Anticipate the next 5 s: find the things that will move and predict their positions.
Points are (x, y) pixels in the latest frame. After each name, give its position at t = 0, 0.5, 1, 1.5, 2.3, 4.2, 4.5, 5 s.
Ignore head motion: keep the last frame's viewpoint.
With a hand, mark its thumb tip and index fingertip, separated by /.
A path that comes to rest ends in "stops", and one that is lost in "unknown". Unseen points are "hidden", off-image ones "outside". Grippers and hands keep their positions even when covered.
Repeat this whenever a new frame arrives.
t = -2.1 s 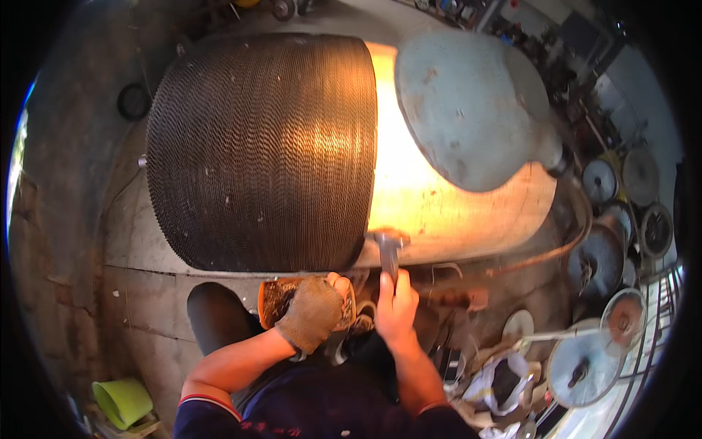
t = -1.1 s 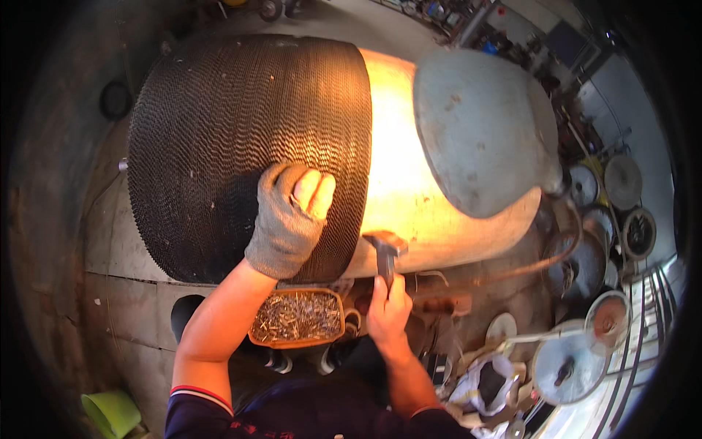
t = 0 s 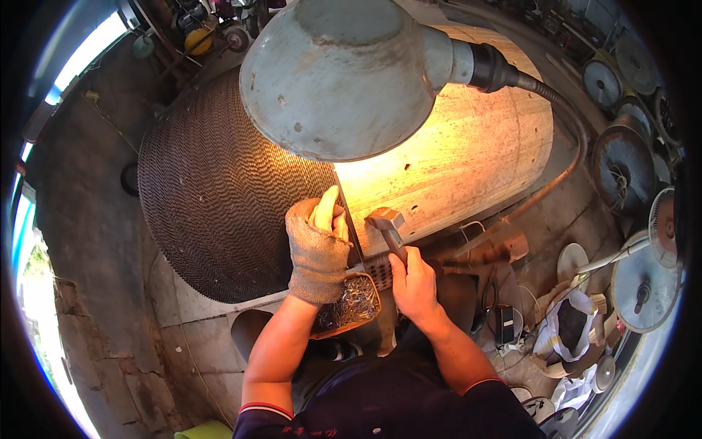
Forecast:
steel hammer: (391, 234) (383, 220) (386, 221) (387, 215) (386, 214) (391, 241) (390, 229) (409, 230)
left hand: (334, 216)/(334, 187) (343, 210)/(330, 173) (365, 298)/(363, 284) (356, 310)/(350, 309) (371, 307)/(366, 302) (342, 221)/(343, 197) (348, 212)/(341, 183) (350, 243)/(335, 211)
right hand: (391, 258)/(400, 252) (388, 245)/(396, 238) (391, 246)/(396, 237) (392, 236)/(397, 233) (391, 240)/(395, 241) (394, 262)/(398, 259) (393, 257)/(399, 248) (401, 252)/(407, 243)

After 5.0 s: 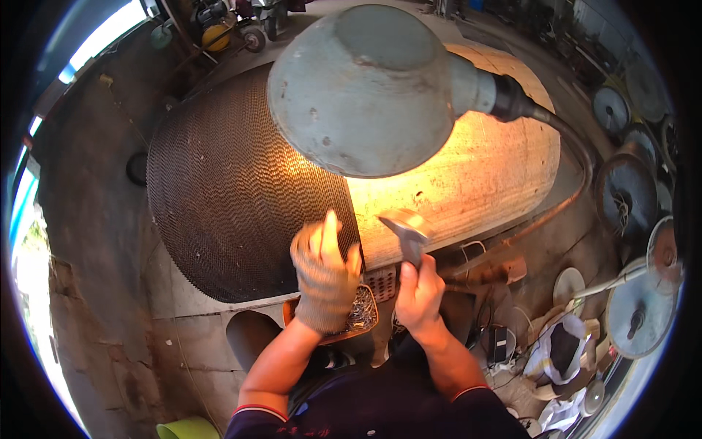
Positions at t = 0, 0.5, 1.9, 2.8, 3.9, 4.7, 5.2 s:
steel hammer: (409, 240) (387, 230) (413, 244) (393, 250) (393, 246) (482, 280) (403, 234)
left hand: (349, 248)/(336, 214) (354, 324)/(350, 321) (313, 202)/(317, 180) (346, 237)/(352, 215) (363, 317)/(361, 300) (353, 320)/(350, 319) (350, 321)/(346, 319)
right hand: (399, 262)/(405, 253) (393, 255)/(394, 255) (402, 264)/(408, 250) (393, 273)/(399, 269) (401, 269)/(405, 267) (418, 283)/(416, 273) (398, 255)/(397, 264)

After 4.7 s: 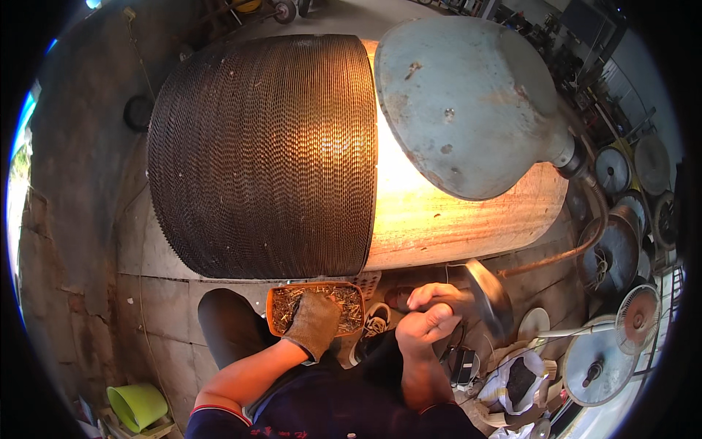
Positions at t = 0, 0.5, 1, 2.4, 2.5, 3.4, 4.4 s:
steel hammer: (483, 301) (408, 239) (398, 235) (409, 237) (444, 272) (393, 249) (400, 251)
left hand: (333, 316)/(330, 314) (329, 317)/(325, 313) (333, 315)/(330, 311) (321, 188)/(335, 168) (319, 176)/(330, 161) (363, 226)/(373, 193) (334, 318)/(332, 305)
right hand: (421, 292)/(419, 282) (398, 259)/(394, 268) (396, 264)/(405, 261) (400, 261)/(407, 254) (408, 275)/(414, 261) (392, 277)/(397, 272) (397, 276)/(398, 273)

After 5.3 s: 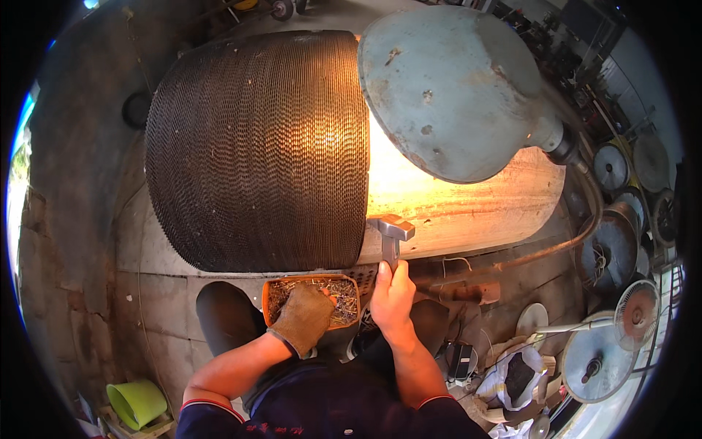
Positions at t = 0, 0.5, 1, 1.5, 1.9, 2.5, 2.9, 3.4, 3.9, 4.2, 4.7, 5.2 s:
steel hammer: (391, 239) (450, 300) (400, 257) (399, 237) (389, 243) (386, 262) (385, 248) (386, 249) (458, 296) (427, 275) (445, 286) (397, 265)
large wooden roller partly wrapped in dark toothed strips: (350, 151) (350, 151) (350, 151) (347, 148) (351, 163) (351, 170) stops
left hand: (324, 318)/(321, 312) (340, 265)/(347, 250) (321, 192)/(331, 177) (318, 186)/(330, 160) (308, 162)/(315, 142) (348, 239)/(361, 214) (360, 231)/(362, 200) (351, 305)/(354, 288) (336, 316)/(332, 312) (340, 318)/(335, 315) (349, 294)/(346, 288) (322, 204)/(338, 184)
right hand: (383, 270)/(386, 269) (398, 283)/(400, 276) (392, 278)/(396, 273) (392, 267)/(402, 262) (385, 267)/(395, 260) (384, 286)/(390, 282) (386, 278)/(392, 274) (390, 277)/(394, 277) (412, 296)/(409, 287) (409, 293)/(404, 289) (401, 281)/(404, 274) (389, 285)/(395, 278)

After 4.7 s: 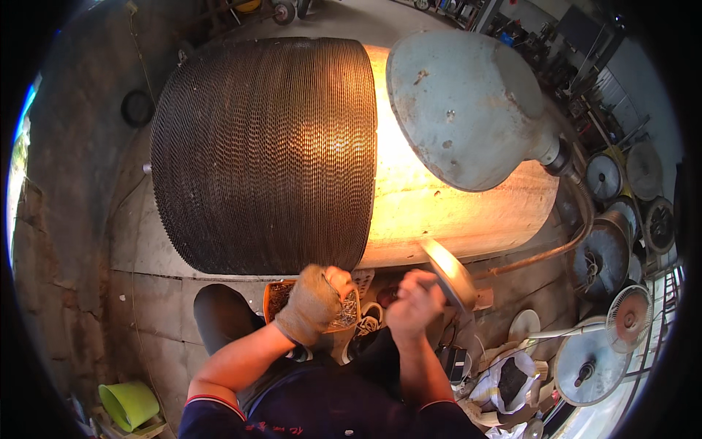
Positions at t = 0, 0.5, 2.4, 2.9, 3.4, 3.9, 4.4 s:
steel hammer: (446, 280) (397, 261) (509, 399) (463, 338) (432, 298) (412, 273) (389, 240)
left hand: (349, 290)/(346, 283) (326, 196)/(344, 175) (314, 123)/(330, 105) (313, 118)/(327, 101) (309, 110)/(319, 93) (352, 213)/(370, 186) (366, 213)/(367, 171)
right hand: (403, 275)/(405, 269) (389, 280)/(395, 274) unknown

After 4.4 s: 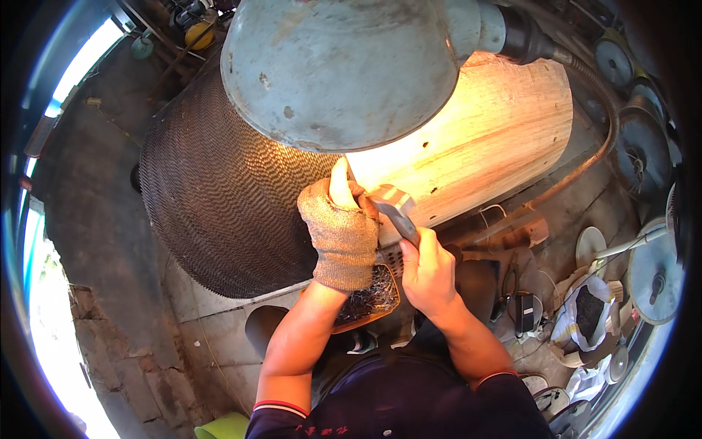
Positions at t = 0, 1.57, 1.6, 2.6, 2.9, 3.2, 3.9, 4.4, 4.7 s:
steel hammer: (397, 217) (418, 211) (401, 200) (427, 217) (421, 214) (421, 209) (413, 224) (402, 217) (395, 210)
large wooden roller partly wrapped in dark toothed strips: (348, 157) (348, 157) (348, 157) (348, 157) (348, 157) (330, 140) (345, 152) stops
left hand: (364, 197)/(342, 159) (371, 303)/(368, 301) (371, 303)/(367, 301) (373, 279)/(369, 276) (306, 197)/(308, 172) (294, 180)/(292, 158) (345, 203)/(345, 180) (354, 206)/(349, 171) (362, 199)/(349, 164)
right hand: (403, 243)/(412, 229) (410, 231)/(415, 225) (410, 232)/(416, 228) (420, 240)/(424, 240) (417, 236)/(422, 225) (420, 234)/(422, 229) (414, 250)/(421, 242) (406, 245)/(413, 234) (404, 241)/(412, 232)

